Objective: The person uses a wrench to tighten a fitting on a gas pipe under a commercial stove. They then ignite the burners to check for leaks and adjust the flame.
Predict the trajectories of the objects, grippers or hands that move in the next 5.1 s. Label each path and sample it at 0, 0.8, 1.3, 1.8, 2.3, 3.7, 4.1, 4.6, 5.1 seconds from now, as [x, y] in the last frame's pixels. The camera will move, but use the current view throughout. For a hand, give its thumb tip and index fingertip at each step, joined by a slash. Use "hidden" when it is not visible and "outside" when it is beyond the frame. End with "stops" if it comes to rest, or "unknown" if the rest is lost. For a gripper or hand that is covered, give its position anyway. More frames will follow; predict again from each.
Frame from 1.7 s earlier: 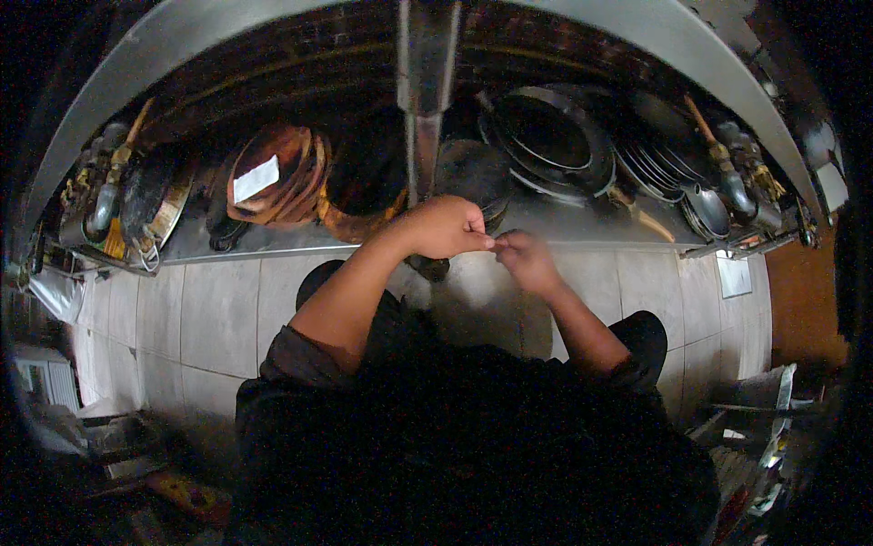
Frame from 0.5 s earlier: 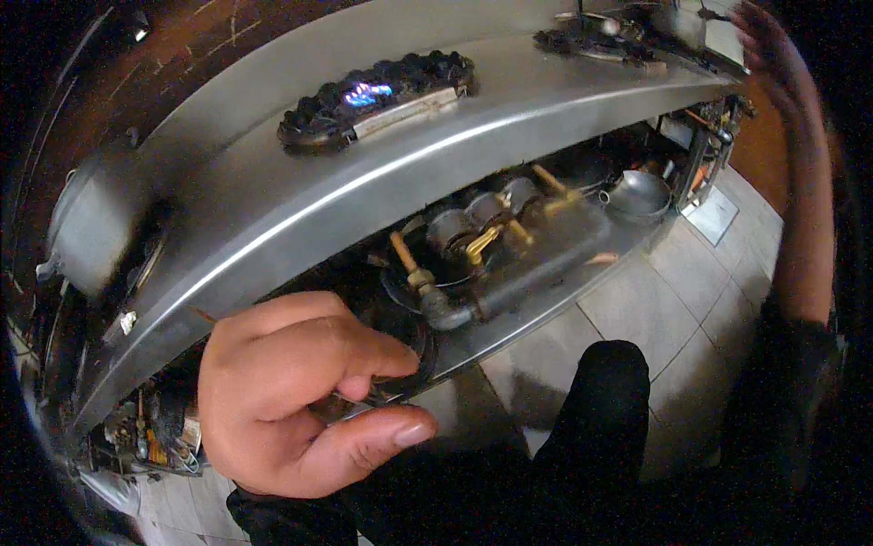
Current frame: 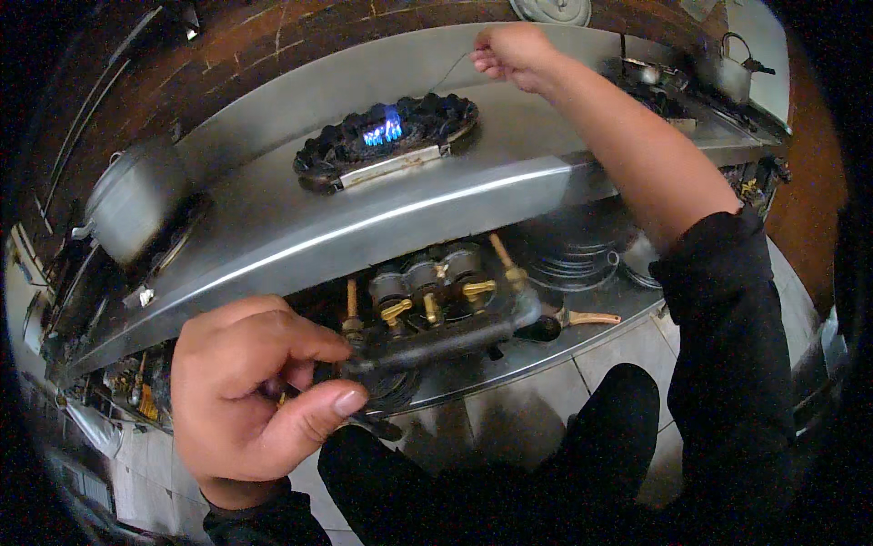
thin metal lighting rod: [445, 78] [721, 90] [730, 92] [700, 99] [702, 96] [706, 107] [697, 100] [677, 90] [658, 85]
left hand: [373, 398]/[328, 357] [714, 177]/[708, 161] [740, 197]/[739, 189] [746, 188]/[742, 183] [743, 191]/[741, 185] [753, 191]/[753, 187] [777, 224]/[773, 222] [779, 293]/[774, 280] [697, 353]/[690, 339]
right hand: [478, 40]/[472, 47] [767, 72]/[759, 71] [771, 100]/[764, 100] [734, 107]/[729, 108] [738, 105]/[734, 107] [741, 106]/[737, 108] [729, 98]/[724, 100] [713, 85]/[709, 88] [689, 74]/[685, 75]

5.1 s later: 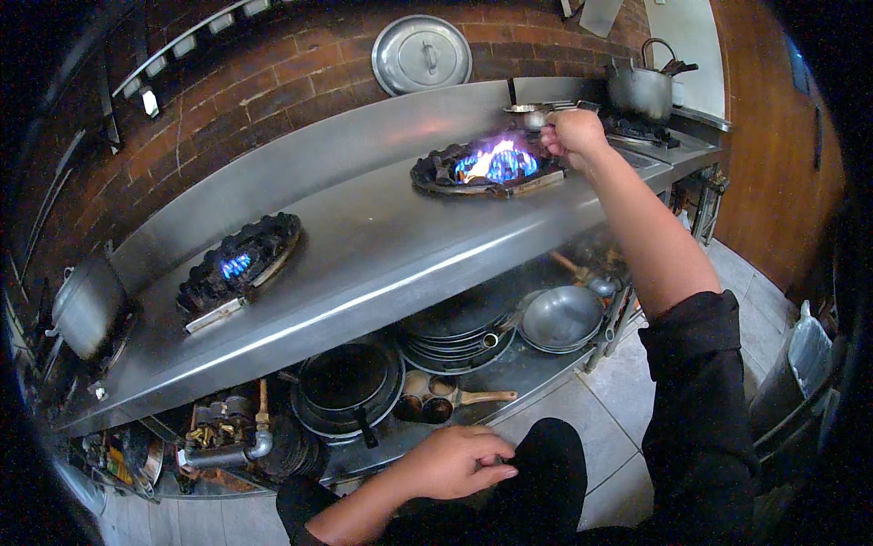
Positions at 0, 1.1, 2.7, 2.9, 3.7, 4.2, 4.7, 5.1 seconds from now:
thin metal lighting rod: [509, 145] [471, 149] hidden hidden hidden hidden hidden hidden
brass gas valve handle: [199, 437] [199, 437] [199, 437] [206, 444] [207, 442] [196, 417] hidden hidden
left hand: [513, 475]/[512, 457] [431, 486]/[429, 479] [205, 438]/[198, 414] [206, 446]/[206, 416] [220, 449]/[211, 431] [193, 442]/[196, 413] [300, 319]/[288, 296] [598, 287]/[594, 254]
right hand: [549, 117]/[545, 120] [510, 121]/[504, 124] unknown

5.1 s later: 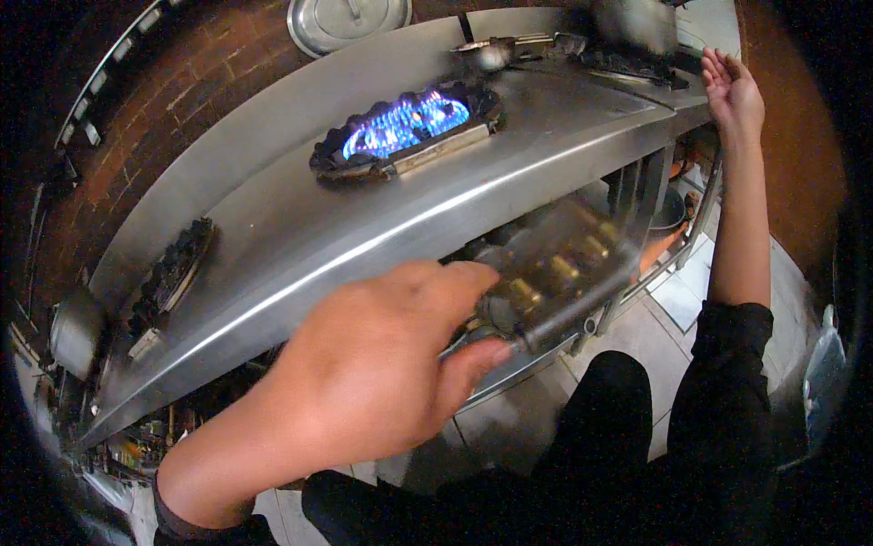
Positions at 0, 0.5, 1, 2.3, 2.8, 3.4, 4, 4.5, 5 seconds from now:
thin metal lighting rod: hidden hidden [679, 7] [715, 57] [693, 65] [693, 67] [688, 65] [675, 53] [670, 55]
left hand: [474, 350]/[474, 287] [522, 304]/[497, 299] [581, 268]/[561, 246] [746, 138]/[741, 131] [739, 141]/[738, 140] [704, 65]/[697, 57] [686, 57]/[686, 56] [677, 41]/[672, 38] [672, 43]/[667, 41]
right hand: [730, 61]/[716, 49] [716, 55]/[705, 46] [756, 52]/[745, 45] [746, 66]/[740, 66] [718, 63]/[712, 64] [710, 63]/[705, 66] [725, 71]/[721, 73] [744, 134]/[740, 131] [748, 128]/[757, 135]

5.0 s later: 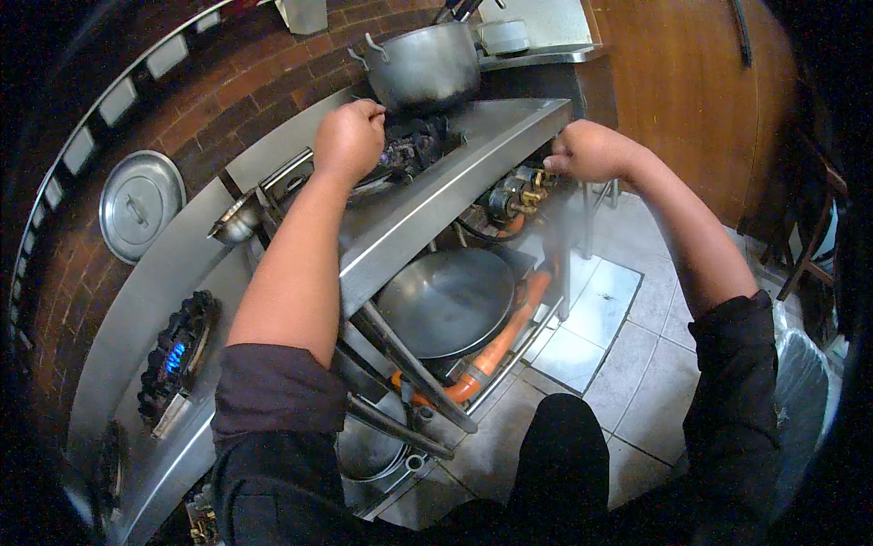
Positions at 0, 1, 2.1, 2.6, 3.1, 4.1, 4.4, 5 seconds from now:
thin metal lighting rod: [386, 134] [382, 110] [347, 119] [379, 126] [390, 122] hidden hidden hidden
left hand: [380, 115]/[381, 113] [370, 93]/[366, 86] [325, 107]/[323, 103] [345, 112]/[345, 107] [351, 116]/[352, 112] [264, 111]/[263, 102] [270, 110]/[270, 101] [268, 104]/[268, 95]
right hand: [552, 164]/[574, 165] [537, 184]/[542, 181] [548, 186]/[555, 177] [544, 182]/[568, 196] [476, 436]/[493, 434] [477, 430]/[492, 425] stops

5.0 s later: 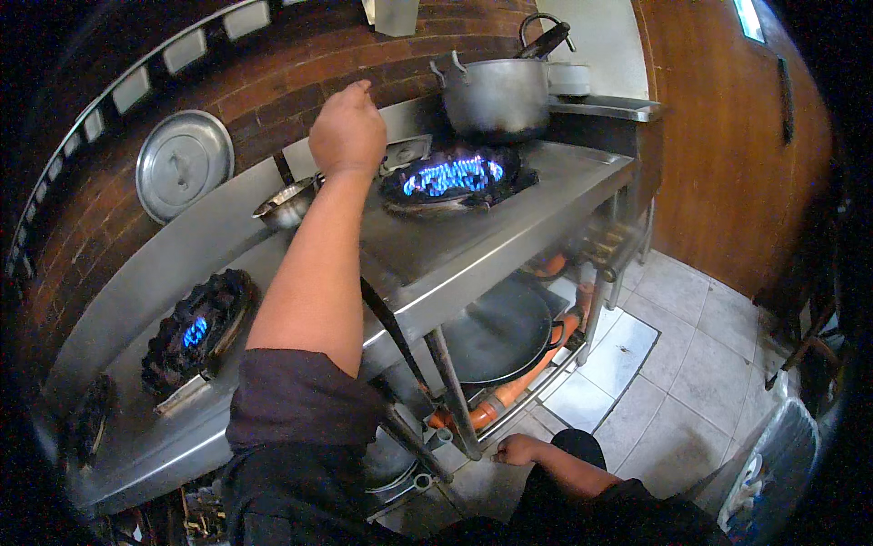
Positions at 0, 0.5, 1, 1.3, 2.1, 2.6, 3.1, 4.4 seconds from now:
left hand: [365, 94]/[365, 85] [347, 93]/[344, 82] [342, 95]/[338, 86] [338, 98]/[336, 89] [368, 100]/[370, 91] [380, 108]/[382, 97] [385, 105]/[388, 93] [385, 96]/[384, 85]
right hand: [491, 460]/[502, 457] [479, 457]/[489, 454] [477, 458]/[488, 456] [488, 457]/[498, 456] [535, 407]/[533, 406] [617, 230]/[619, 230] [601, 236]/[604, 230] [625, 231]/[625, 221]

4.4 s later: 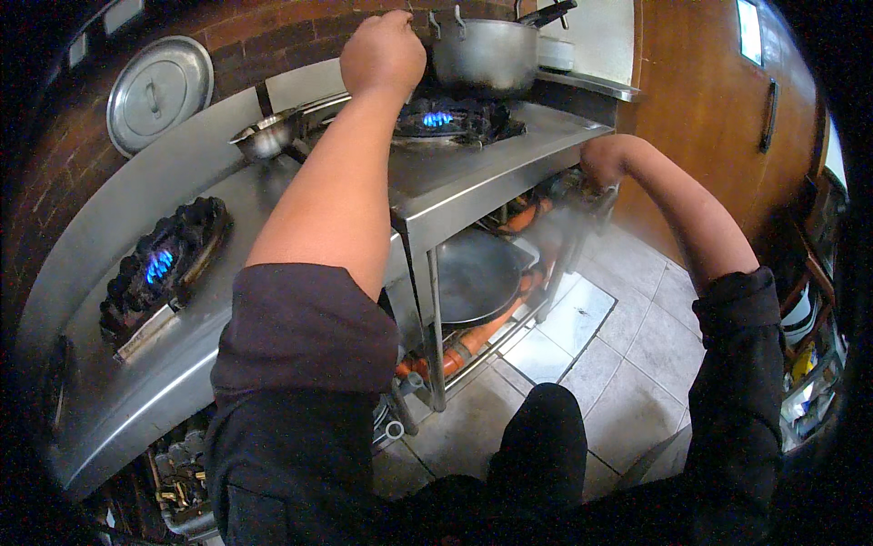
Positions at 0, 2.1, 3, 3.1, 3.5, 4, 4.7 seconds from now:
right hand: [606, 187]/[606, 180] [209, 460]/[203, 434] unknown

